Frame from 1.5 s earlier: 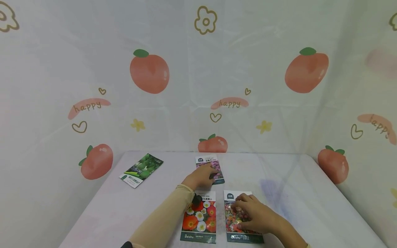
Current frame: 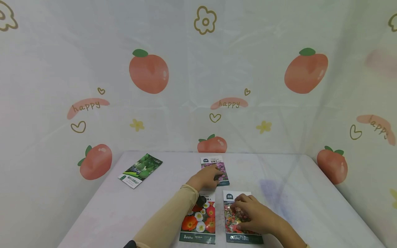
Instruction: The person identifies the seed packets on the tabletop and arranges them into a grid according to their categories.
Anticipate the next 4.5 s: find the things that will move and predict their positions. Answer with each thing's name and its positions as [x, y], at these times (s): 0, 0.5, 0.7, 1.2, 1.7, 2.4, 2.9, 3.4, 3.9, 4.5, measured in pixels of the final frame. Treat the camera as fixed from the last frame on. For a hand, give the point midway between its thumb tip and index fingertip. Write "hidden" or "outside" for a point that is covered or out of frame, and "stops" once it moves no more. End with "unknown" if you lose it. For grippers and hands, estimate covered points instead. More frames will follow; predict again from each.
purple flower seed packet: [215, 171] [217, 171] [218, 171] [220, 171] [224, 171] [228, 171] [230, 171] stops
left hand: [220, 179] [222, 180] [223, 180] [225, 180] [229, 180] [234, 181] [236, 181] stops

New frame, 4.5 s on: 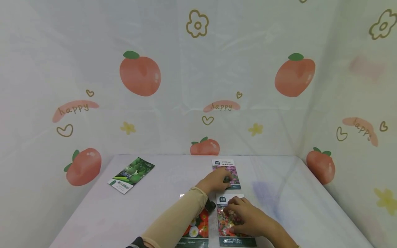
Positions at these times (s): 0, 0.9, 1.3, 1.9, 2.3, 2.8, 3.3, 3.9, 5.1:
left hand: [230, 185] [223, 180] [207, 179] [175, 174] [165, 177] [157, 177] [146, 175] [141, 179] [140, 183]

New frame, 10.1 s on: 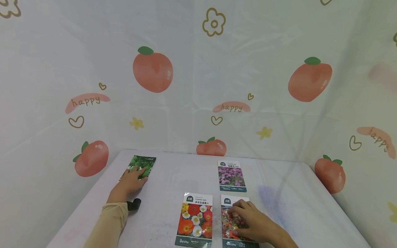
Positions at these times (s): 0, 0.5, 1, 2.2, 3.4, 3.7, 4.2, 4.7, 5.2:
green vegetable seed packet: [138, 171] [137, 171] [137, 171] [136, 173] [141, 173] [144, 172] [148, 172] stops
left hand: [142, 174] [143, 174] [143, 173] [143, 173] [147, 173] [151, 173] [155, 173] stops

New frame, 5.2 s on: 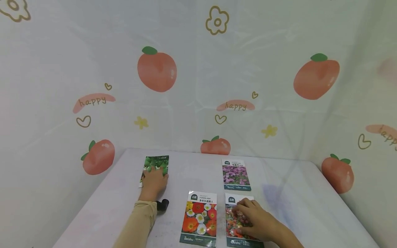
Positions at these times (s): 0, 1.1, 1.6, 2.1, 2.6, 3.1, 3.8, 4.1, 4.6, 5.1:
green vegetable seed packet: [154, 171] [160, 171] [163, 171] [164, 171] [165, 172] [167, 171] [169, 171] [171, 171] [174, 171] [175, 171]
left hand: [162, 172] [167, 172] [170, 172] [172, 173] [173, 173] [175, 172] [177, 172] [179, 172] [181, 173] [183, 173]

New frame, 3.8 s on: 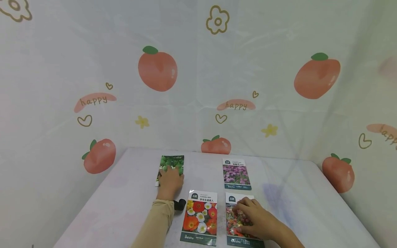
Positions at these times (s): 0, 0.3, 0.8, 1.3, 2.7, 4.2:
green vegetable seed packet: [170, 170] [172, 170] [175, 171] [176, 170] [180, 170] [180, 170]
left hand: [178, 172] [180, 172] [182, 172] [183, 172] stops

